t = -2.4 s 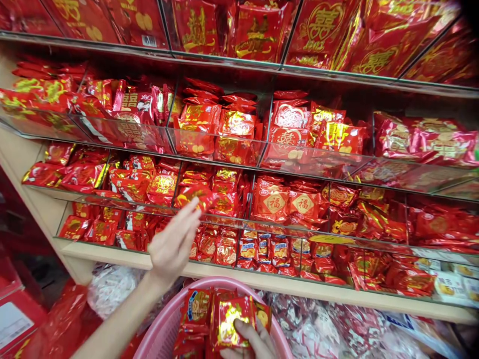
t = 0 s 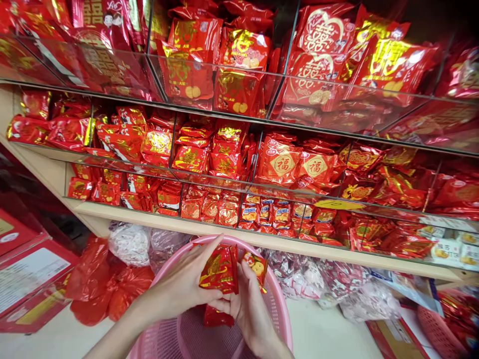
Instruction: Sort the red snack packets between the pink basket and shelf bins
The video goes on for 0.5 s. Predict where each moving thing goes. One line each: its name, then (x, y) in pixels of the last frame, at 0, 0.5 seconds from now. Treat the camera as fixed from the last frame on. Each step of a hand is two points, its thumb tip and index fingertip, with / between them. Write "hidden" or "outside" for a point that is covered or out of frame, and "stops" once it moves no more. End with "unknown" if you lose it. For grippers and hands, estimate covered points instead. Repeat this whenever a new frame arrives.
left hand: (219, 290)/(222, 233) (213, 295)/(227, 244)
right hand: (242, 263)/(221, 259) (233, 269)/(221, 257)

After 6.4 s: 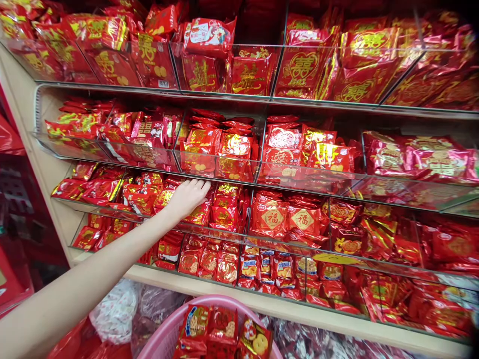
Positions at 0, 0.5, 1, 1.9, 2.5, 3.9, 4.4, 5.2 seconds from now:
bunch of red and gold snack packets: hidden hidden (247, 295) (232, 358) outside outside outside outside
left hand: (204, 196)/(209, 185) (203, 193)/(209, 186) (224, 317)/(245, 291) outside/(243, 309) (204, 328)/(217, 275) outside/(242, 326) outside/(248, 340) outside/(190, 342)

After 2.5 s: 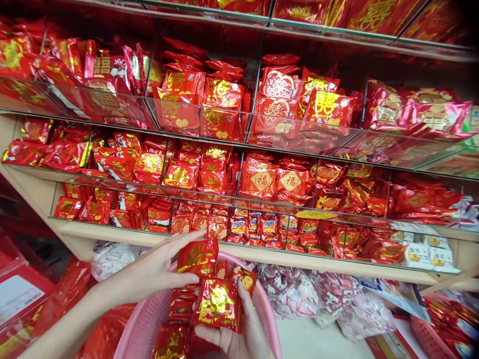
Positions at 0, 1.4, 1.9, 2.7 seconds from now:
bunch of red and gold snack packets: (216, 297) (221, 304) (220, 315) (164, 329)
left hand: (195, 274)/(206, 232) (211, 326)/(230, 269) (220, 346)/(235, 279) (159, 347)/(184, 286)
right hand: (237, 280)/(204, 284) (239, 281)/(205, 286) (236, 285)/(206, 285) (254, 281)/(228, 281)

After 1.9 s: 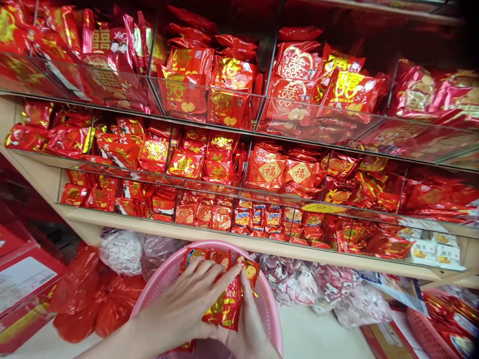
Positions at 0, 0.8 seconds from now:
bunch of red and gold snack packets: (225, 301) (170, 313)
left hand: (224, 330)/(240, 268) (165, 328)/(188, 273)
right hand: (240, 273)/(210, 273) (257, 271)/(231, 270)

